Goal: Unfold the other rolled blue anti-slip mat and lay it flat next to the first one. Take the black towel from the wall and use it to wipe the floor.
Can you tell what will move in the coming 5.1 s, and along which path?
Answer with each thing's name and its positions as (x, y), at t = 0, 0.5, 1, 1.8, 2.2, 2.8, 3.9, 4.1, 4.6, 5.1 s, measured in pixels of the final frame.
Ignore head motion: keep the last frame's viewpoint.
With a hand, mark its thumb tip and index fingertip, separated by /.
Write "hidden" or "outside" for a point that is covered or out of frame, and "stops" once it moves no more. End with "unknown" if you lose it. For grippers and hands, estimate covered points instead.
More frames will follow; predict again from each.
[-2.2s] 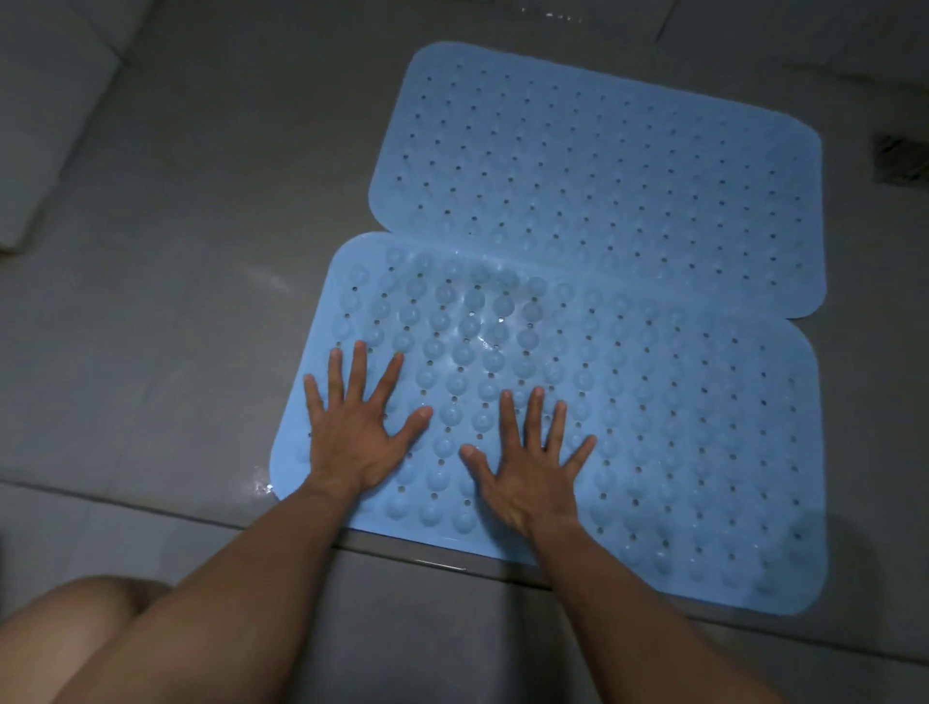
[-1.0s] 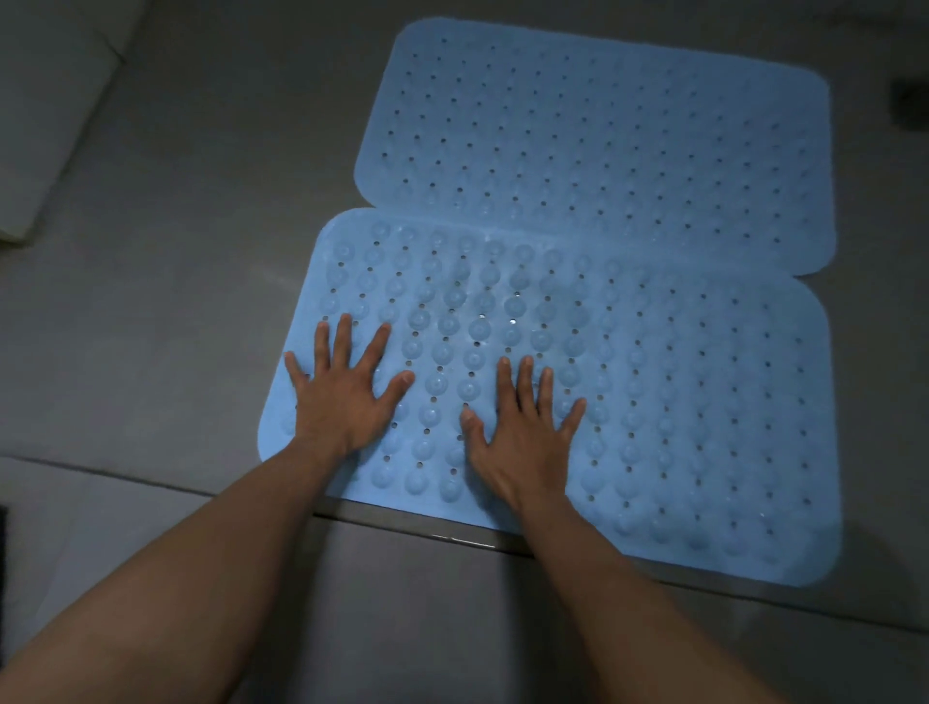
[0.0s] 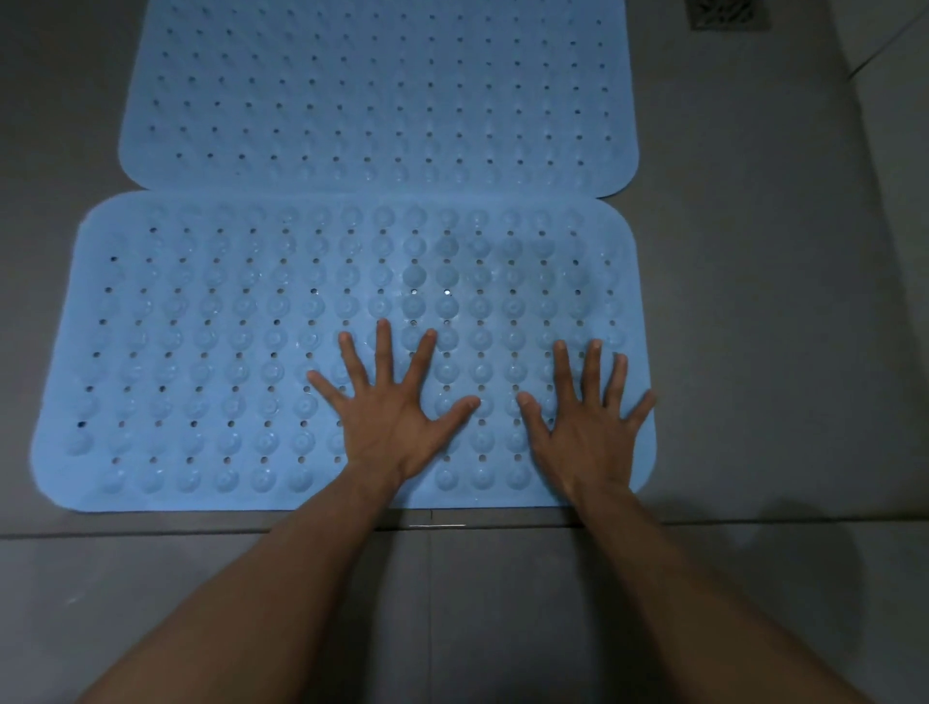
left hand: (471, 396)/(423, 330) (483, 400)/(423, 327) (478, 395)/(424, 327) (417, 360)/(404, 312) (348, 228)/(333, 157) unknown
right hand: (527, 395)/(570, 345) (517, 397)/(558, 343) (520, 400)/(559, 344) (501, 395)/(536, 340) (506, 295)/(544, 232) unknown

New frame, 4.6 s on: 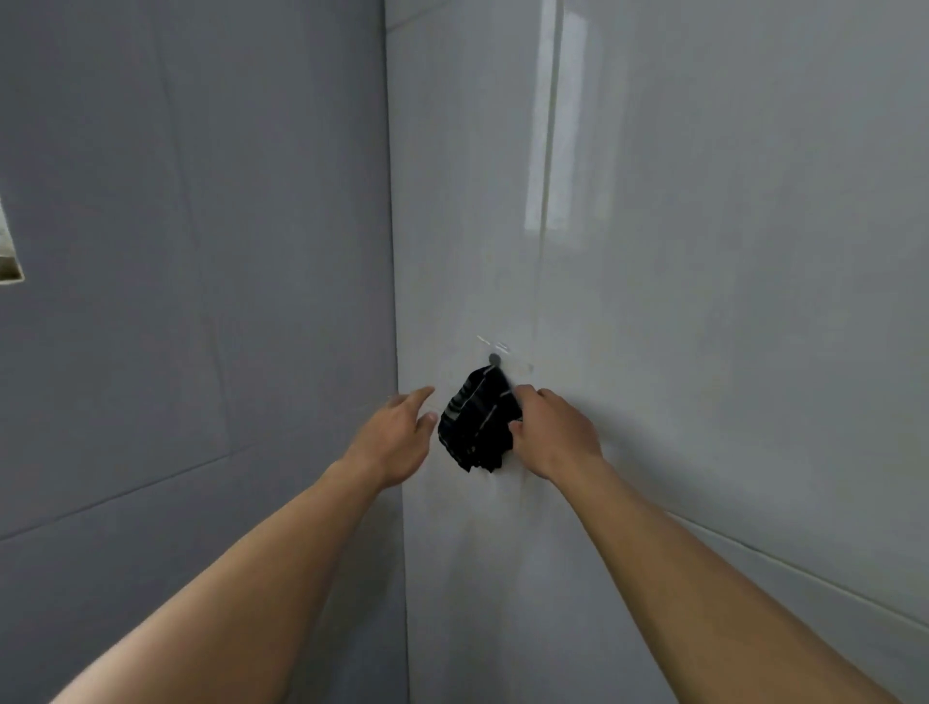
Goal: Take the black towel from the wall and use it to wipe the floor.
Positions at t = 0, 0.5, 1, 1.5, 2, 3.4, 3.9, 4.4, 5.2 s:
black striped towel: (479, 420) (476, 413) (444, 403) (235, 530) outside outside outside outside outside
left hand: (433, 411)/(429, 385) (450, 401)/(455, 402) (387, 354)/(389, 360) (180, 491)/(135, 518) outside outside outside outside outside
right hand: (517, 418)/(518, 404) (514, 398)/(512, 389) (510, 364)/(507, 377) (328, 464)/(328, 471) outside outside outside outside outside

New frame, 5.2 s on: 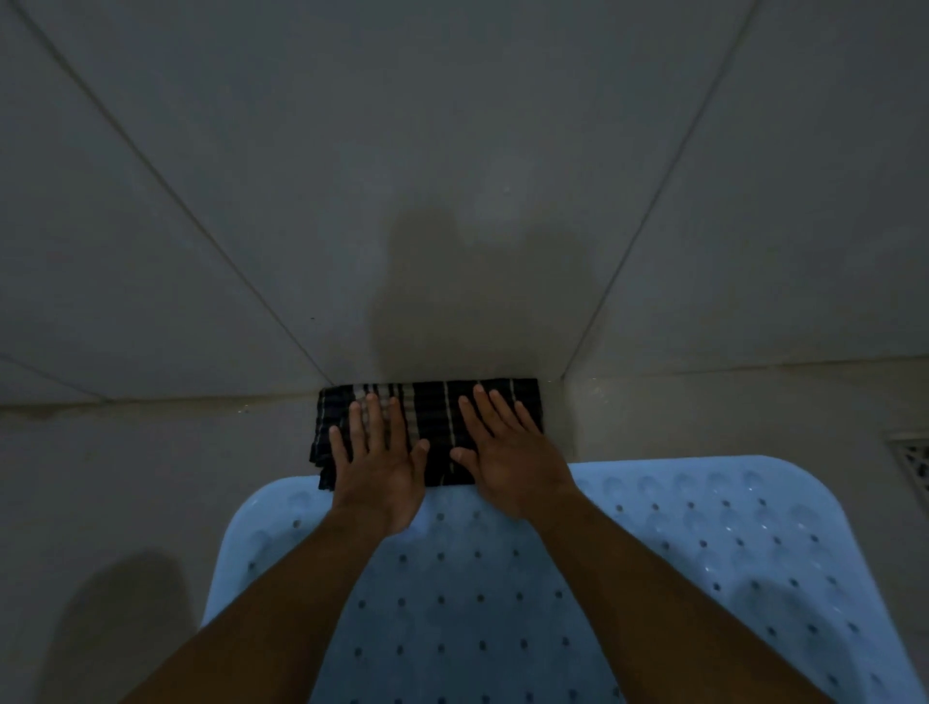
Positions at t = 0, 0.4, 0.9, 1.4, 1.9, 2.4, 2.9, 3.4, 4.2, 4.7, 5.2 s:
black striped towel: (431, 430) (502, 425) (587, 419) (629, 417) (653, 408) (763, 420) (850, 469) (895, 513) outside outside outside
left hand: (419, 434)/(387, 395) (495, 430)/(459, 390) (585, 427)/(545, 386) (627, 424)/(581, 386) (658, 421)/(611, 382) (760, 431)/(728, 380) (835, 468)/(839, 416) (897, 483)/(905, 443) outside outside outside
right hand: (450, 442)/(464, 390) (532, 441)/(534, 388) (625, 430)/(626, 380) (675, 424)/(663, 379) (689, 422)/(691, 374) (791, 438)/(821, 401) (877, 508)/outside (926, 547)/outside outside outside outside

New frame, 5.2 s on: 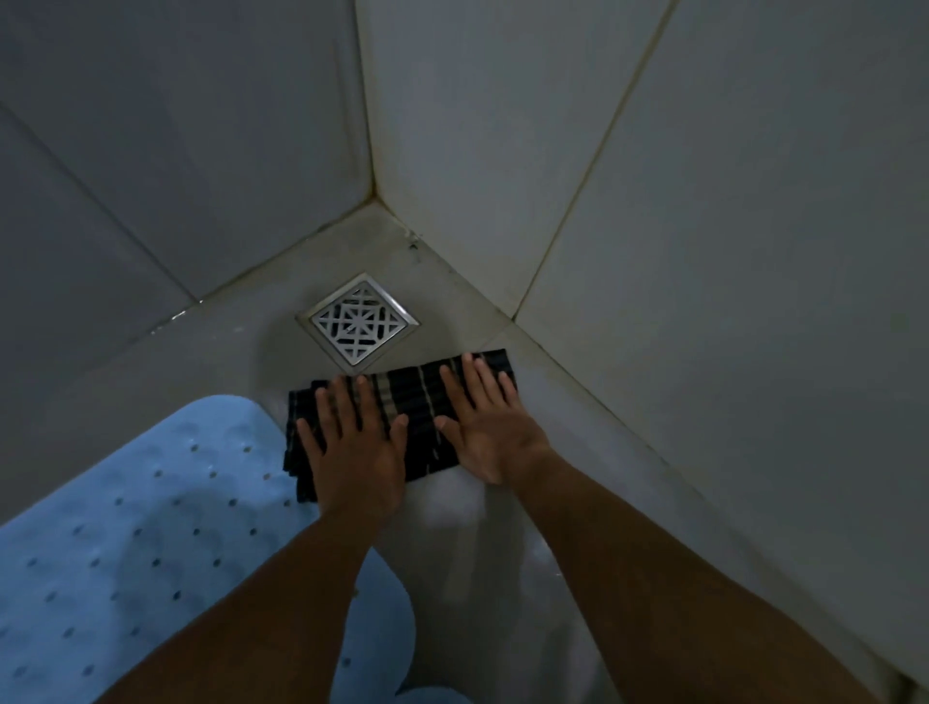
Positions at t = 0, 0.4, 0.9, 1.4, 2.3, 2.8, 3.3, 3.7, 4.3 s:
black striped towel: (406, 421) (405, 416) (463, 458) (485, 486) (536, 552) (636, 654) outside outside outside
left hand: (396, 413)/(354, 379) (397, 411)/(353, 375) (454, 455)/(399, 430) (479, 487)/(420, 469) (538, 558)/(478, 540) (640, 666)/(574, 646) outside outside outside
right hand: (441, 414)/(449, 363) (442, 410)/(447, 361) (494, 439)/(482, 388) (511, 463)/(493, 415) (564, 530)/(541, 477) (667, 632)/(639, 569) outside/(696, 646) outside/(738, 698) outside

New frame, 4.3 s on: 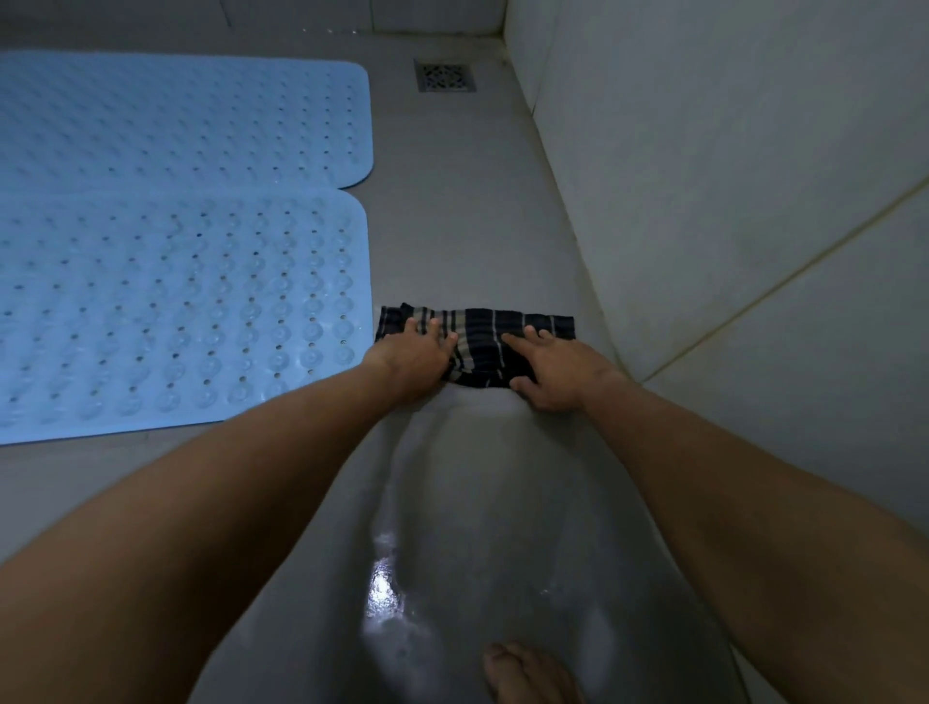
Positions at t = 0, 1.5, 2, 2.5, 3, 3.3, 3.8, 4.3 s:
black striped towel: (476, 345) (413, 440) (317, 462) (251, 473) (151, 486) (106, 494) outside outside
left hand: (429, 359)/(449, 325) (405, 451)/(403, 400) (313, 474)/(277, 418) (247, 484)/(200, 436) (122, 498)/(95, 434) (63, 507)/(37, 438) outside outside
right hand: (515, 375)/(507, 329) (439, 434)/(452, 392) (339, 454)/(357, 412) (279, 473)/(288, 420) (177, 490)/(187, 433) (130, 501)/(138, 438) outside outside

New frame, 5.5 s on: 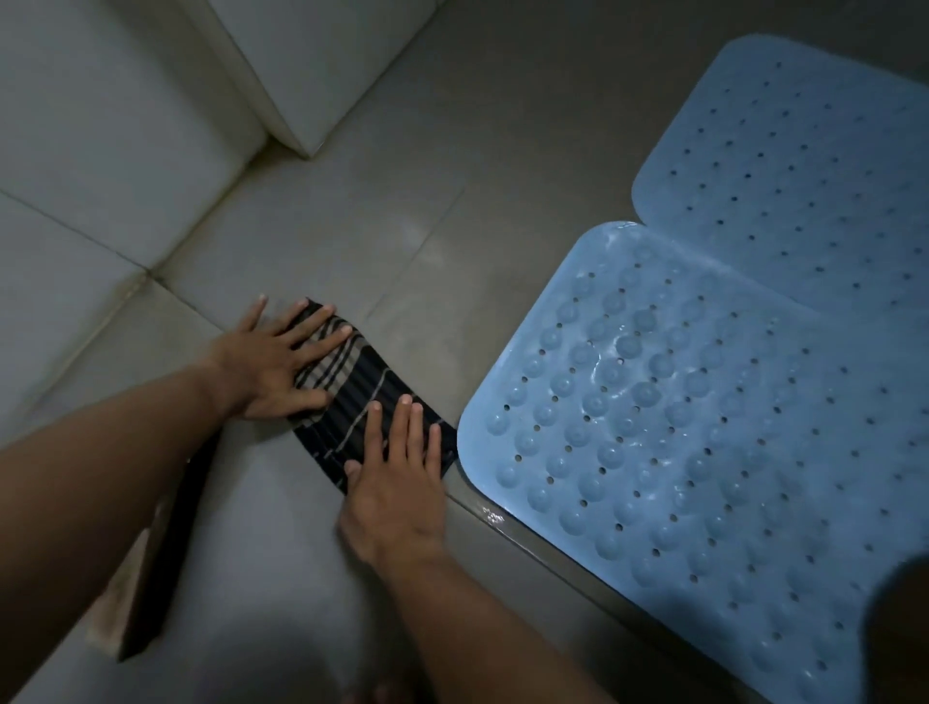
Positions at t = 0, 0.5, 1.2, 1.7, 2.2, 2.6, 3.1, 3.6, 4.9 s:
black striped towel: (363, 399) (406, 294) (477, 214) (508, 175) (553, 135) (577, 104) (578, 99) (620, 50) outside
left hand: (331, 392)/(348, 323) (382, 283)/(397, 223) (454, 200)/(458, 149) (493, 166)/(493, 114) (535, 121)/(532, 74) (557, 92)/(552, 46) (561, 89)/(553, 41) (604, 35)/outside outside
right hand: (356, 451)/(380, 393) (391, 334)/(424, 291) (479, 237)/(504, 201) (515, 187)/(553, 163) (567, 137)/(602, 111) (593, 101)/(626, 71) (596, 96)/(626, 70) (635, 45)/(669, 20) outside

